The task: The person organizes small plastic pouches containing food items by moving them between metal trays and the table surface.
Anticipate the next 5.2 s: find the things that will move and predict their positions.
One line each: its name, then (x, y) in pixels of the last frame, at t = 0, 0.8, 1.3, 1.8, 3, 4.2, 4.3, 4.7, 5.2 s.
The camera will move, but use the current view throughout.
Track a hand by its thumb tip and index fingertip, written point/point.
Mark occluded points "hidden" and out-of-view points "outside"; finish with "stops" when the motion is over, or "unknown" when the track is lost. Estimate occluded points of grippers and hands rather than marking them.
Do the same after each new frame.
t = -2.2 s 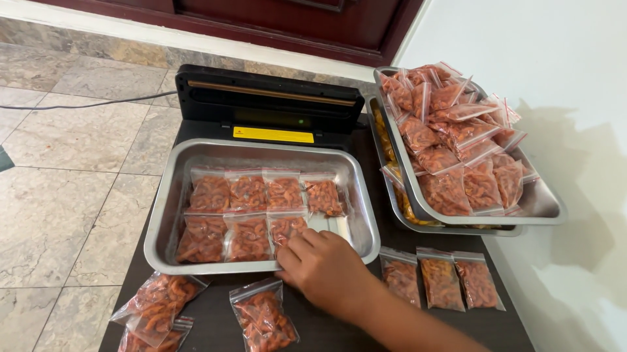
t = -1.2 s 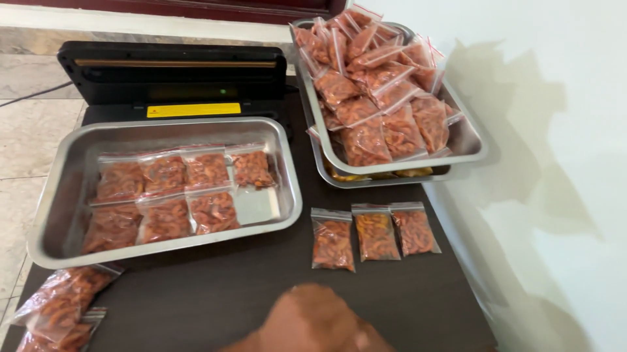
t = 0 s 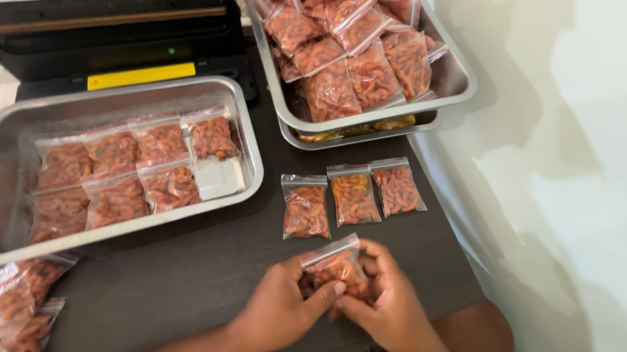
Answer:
small zip pouch of red snacks: (336, 270) (341, 275) (335, 272) (333, 259) (337, 283) (361, 274) (384, 266) (412, 265) (412, 265)
small zip pouch of red snacks: (398, 187) (398, 187) (398, 187) (398, 187) (398, 187) (398, 187) (398, 187) (395, 185) (402, 171)
left hand: (340, 284)/(340, 265) (344, 308)/(350, 277) (340, 304)/(338, 284) (338, 284)/(343, 263) (332, 275)/(315, 218) (355, 337)/(315, 337) (355, 338)/(316, 338) (345, 342)/(325, 345) (351, 339)/(318, 344)
right hand: (336, 295)/(352, 247) (346, 293)/(337, 273) (351, 286)/(366, 252) (353, 286)/(363, 274) (356, 291)/(357, 293) (365, 293)/(367, 284) (387, 281)/(389, 274) (406, 234)/(407, 205) (402, 210)/(405, 182)

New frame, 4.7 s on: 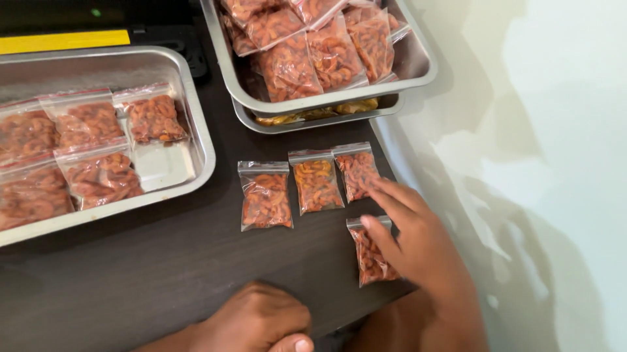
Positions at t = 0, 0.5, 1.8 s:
small zip pouch of red snacks: (358, 171) (365, 156) (365, 157)
left hand: (308, 340)/(288, 342) (314, 334)/(280, 341) (324, 344)/(292, 347)
right hand: (369, 220)/(369, 191) (364, 195)/(368, 167) (358, 204)/(358, 176)

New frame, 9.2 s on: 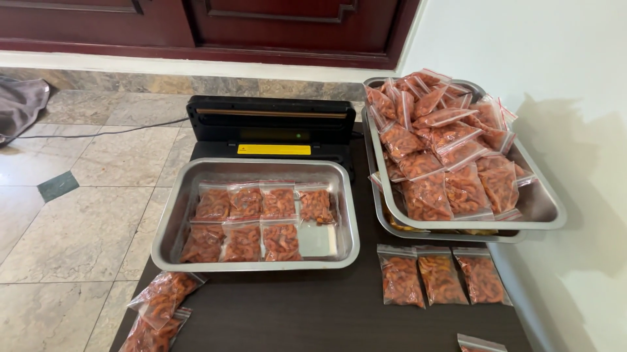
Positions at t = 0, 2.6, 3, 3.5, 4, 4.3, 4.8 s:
small zip pouch of red snacks: (157, 333) hidden (352, 340) (353, 332) (352, 342) (348, 342) outside

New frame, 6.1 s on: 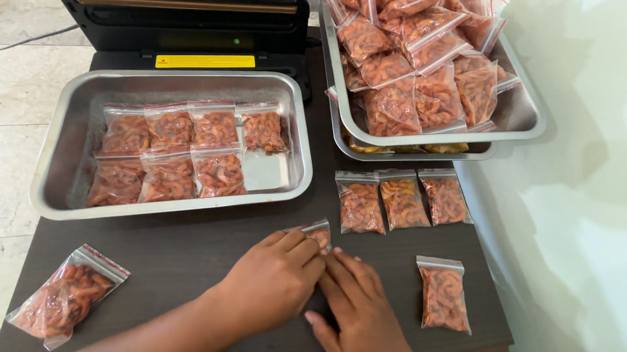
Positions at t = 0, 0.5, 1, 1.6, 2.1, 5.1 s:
small zip pouch of red snacks: (443, 294) (443, 294) (441, 291) (460, 272) (467, 268) (467, 268)
small zip pouch of red snacks: (313, 246) (317, 249) (314, 233) (307, 251) (333, 284) (414, 271)
plump zip pouch of red snacks: (67, 297) (67, 297) (67, 297) (67, 297) (67, 297) (345, 296)
left hand: (317, 271)/(320, 258) (315, 271)/(316, 258) (319, 271)/(315, 237) (304, 288)/(304, 268) (328, 298)/(321, 298) unknown
right hand: (310, 310)/(316, 266) (317, 302)/(317, 281) (410, 345)/(419, 306) (435, 311)/(445, 278) (340, 346)/(342, 308) (342, 321)/(346, 335)

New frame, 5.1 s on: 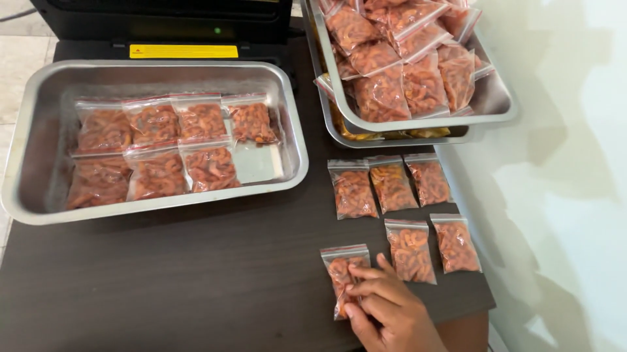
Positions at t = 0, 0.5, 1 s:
plump zip pouch of red snacks: (348, 280) (375, 265) (362, 254)
right hand: (348, 303)/(353, 315) (365, 307)/(368, 295) (345, 320)/(345, 274)

